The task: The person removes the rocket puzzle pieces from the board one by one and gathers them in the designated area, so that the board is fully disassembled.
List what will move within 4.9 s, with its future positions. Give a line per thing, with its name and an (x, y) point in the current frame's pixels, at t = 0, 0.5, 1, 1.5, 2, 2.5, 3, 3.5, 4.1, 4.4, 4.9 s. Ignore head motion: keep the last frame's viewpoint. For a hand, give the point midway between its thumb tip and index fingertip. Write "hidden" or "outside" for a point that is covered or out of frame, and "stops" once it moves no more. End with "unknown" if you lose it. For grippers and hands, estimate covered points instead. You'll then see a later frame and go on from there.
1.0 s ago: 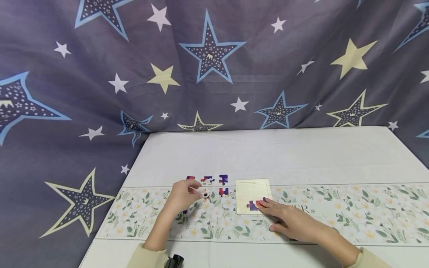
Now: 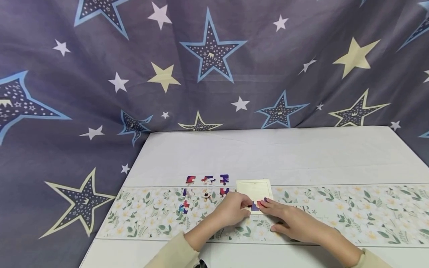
purple and red puzzle piece: (256, 206) (256, 206) (257, 206) (257, 204) (241, 188) (235, 190) (227, 196) (215, 199) (207, 206) stops
left hand: (247, 208) (248, 205) (248, 203) (248, 201) (233, 186) (225, 187) (218, 194) (207, 196) (198, 203) stops

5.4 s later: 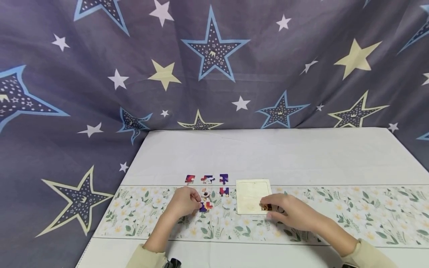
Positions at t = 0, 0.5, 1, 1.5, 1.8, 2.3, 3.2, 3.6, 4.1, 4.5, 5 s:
purple and orange puzzle piece: (266, 206) (266, 206) (266, 206) (266, 206) (266, 206) (266, 206) (267, 205) (267, 205) (268, 205) (267, 205) (258, 202)
left hand: (197, 204) (201, 200) (224, 197) (248, 203) (256, 206) (257, 205) (259, 203) (260, 203) (261, 203) (260, 201) (253, 197)

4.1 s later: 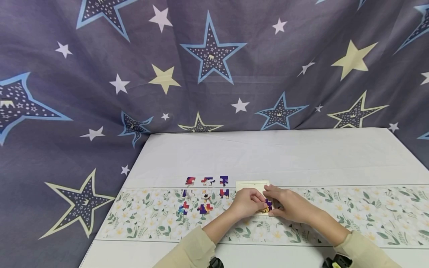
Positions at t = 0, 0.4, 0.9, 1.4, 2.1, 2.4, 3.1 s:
purple and orange puzzle piece: (267, 206) (266, 206) (258, 203) (248, 200) (227, 198) (225, 207) (224, 208)
left hand: (261, 204) (260, 203) (253, 198) (243, 195) (223, 195) (221, 203) (219, 204)

